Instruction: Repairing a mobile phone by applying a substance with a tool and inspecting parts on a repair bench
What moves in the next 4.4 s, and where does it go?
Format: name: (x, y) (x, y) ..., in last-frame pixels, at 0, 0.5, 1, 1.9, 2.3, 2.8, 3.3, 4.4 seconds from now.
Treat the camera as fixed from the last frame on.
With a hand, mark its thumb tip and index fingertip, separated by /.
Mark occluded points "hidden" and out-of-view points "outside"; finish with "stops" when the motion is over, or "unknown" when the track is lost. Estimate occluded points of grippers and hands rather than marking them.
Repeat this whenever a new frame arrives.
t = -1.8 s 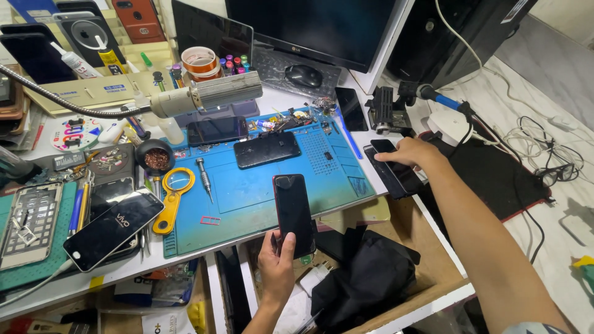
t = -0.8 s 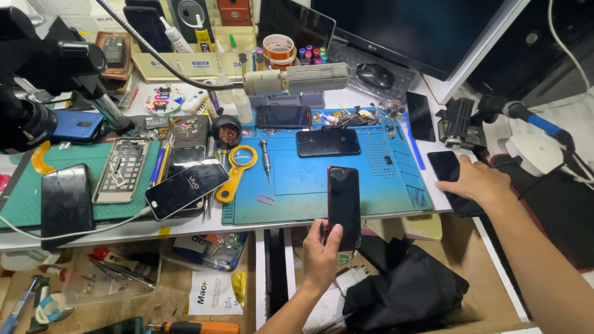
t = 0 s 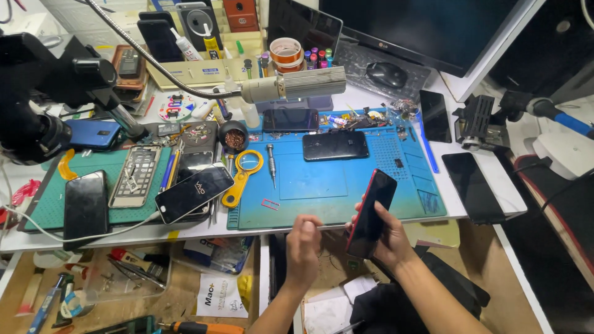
red-edged smartphone: (371, 214) (359, 225) (364, 222) (359, 225) (357, 233) (353, 237) (351, 241) (348, 254)
flat metal pry tool: hidden (289, 213) (323, 225) (297, 236) (304, 238) (297, 237) (294, 226) (302, 240)
left hand: (308, 224)/(321, 229) (273, 207)/(290, 205) (334, 229)/(333, 220) (318, 224)/(322, 218) (324, 227)/(316, 202) (308, 223)/(323, 225) (303, 217)/(315, 204) (321, 226)/(322, 215)
right hand: (376, 204)/(364, 199) (362, 213)/(352, 212) (367, 209)/(337, 199) (360, 212)/(351, 215) (356, 212)/(340, 205) (351, 216)/(338, 208) (350, 221)/(343, 221) (348, 232)/(334, 232)

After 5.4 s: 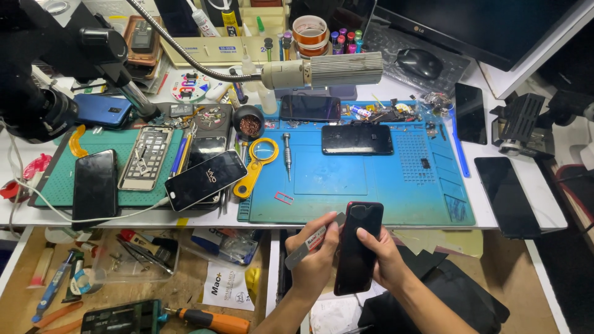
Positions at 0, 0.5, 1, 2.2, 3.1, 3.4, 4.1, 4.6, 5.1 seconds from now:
red-edged smartphone: (358, 248) (357, 244) (362, 244) (372, 238) (385, 233) (385, 230) (380, 224) (388, 217) (394, 219)
flat metal pry tool: (315, 241) (317, 249) (323, 250) (327, 243) (335, 255) (334, 251) (340, 265) (349, 266) (353, 278)
left hand: (334, 225)/(336, 216) (334, 224)/(336, 217) (340, 224)/(342, 218) (346, 228)/(349, 221) (354, 233)/(358, 224) (355, 231)/(360, 224) (356, 234)/(359, 227) (367, 245)/(372, 235) (371, 248)/(374, 241)
right hand: (358, 231)/(346, 224) (355, 232)/(354, 218) (356, 230)/(357, 219) (368, 222)/(371, 214) (379, 219)/(381, 209) (382, 215)/(385, 205) (381, 215)/(398, 201) (373, 224)/(394, 190) (379, 225)/(417, 190)

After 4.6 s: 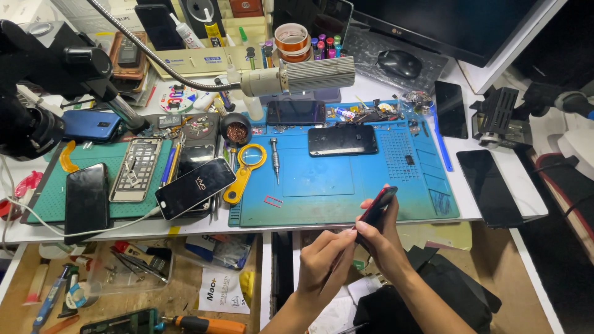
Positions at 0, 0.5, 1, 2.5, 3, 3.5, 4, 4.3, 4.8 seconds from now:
red-edged smartphone: (374, 215) (380, 216) (389, 215) (388, 216) (387, 215) (380, 214) (382, 218) (376, 216) (385, 216)
flat metal pry tool: (336, 264) (340, 275) hidden (341, 276) (338, 277) (319, 257) (322, 254) (316, 243) (335, 262)
left hand: (353, 243)/(356, 232) (357, 245)/(358, 238) (347, 244)/(348, 237) (358, 250)/(359, 247) (356, 249)/(358, 246) (340, 234)/(343, 231) (342, 230)/(344, 230) (341, 229)/(342, 227) (354, 241)/(357, 240)
right hand: (360, 222)/(380, 188) (366, 223)/(401, 187) (390, 207)/(408, 193) (380, 218)/(411, 189) (380, 218)/(410, 188) (380, 209)/(370, 201) (380, 210)/(371, 201) (379, 204)/(375, 196) (382, 209)/(402, 205)

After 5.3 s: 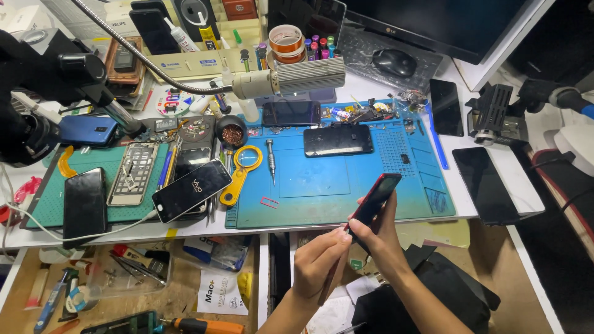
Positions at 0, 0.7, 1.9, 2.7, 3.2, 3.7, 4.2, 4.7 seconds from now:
red-edged smartphone: (372, 208) (381, 205) (391, 203) (394, 205) (389, 201) (380, 216) (372, 213) (371, 209)
flat metal pry tool: (332, 270) (330, 283) (329, 260) (333, 265) (324, 259) (322, 250) (316, 238) (324, 237)
left hand: (348, 242)/(348, 239) (353, 254)/(348, 253) (349, 245)/(352, 230) (349, 246)/(352, 233) (341, 242)/(344, 226) (338, 230)/(340, 226) (337, 231)/(340, 231) (344, 237)/(343, 236)
right hand: (353, 221)/(374, 188) (371, 211)/(386, 194) (376, 209)/(404, 185) (375, 212)/(412, 186) (382, 207)/(386, 194) (369, 217)/(368, 216) (365, 217)/(363, 217) (368, 208)/(381, 197)

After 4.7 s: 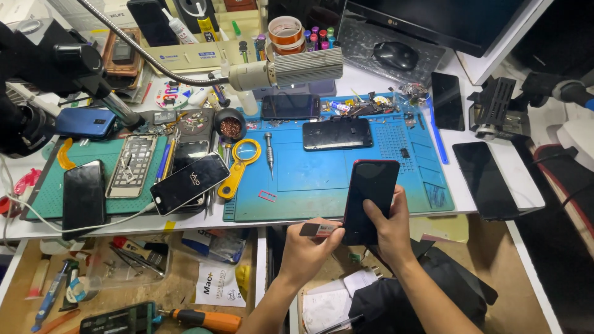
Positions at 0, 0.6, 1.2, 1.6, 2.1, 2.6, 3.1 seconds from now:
red-edged smartphone: (369, 202) (371, 196) (369, 186) stops
flat metal pry tool: (321, 230) (340, 250) (366, 219) (381, 200) (365, 209) (365, 203) (370, 199)
left hand: (342, 230)/(341, 229) (342, 234)/(339, 227) (350, 232)/(349, 219) (348, 231)/(353, 217) (343, 234)/(356, 224) (345, 237)/(355, 226) (348, 238)/(355, 221)
right hand: (366, 202)/(379, 191) (343, 229)/(385, 172) (350, 229)/(388, 171) (365, 216)/(386, 172) (351, 227)/(384, 169) (353, 223)/(382, 171) (358, 217)/(383, 169)

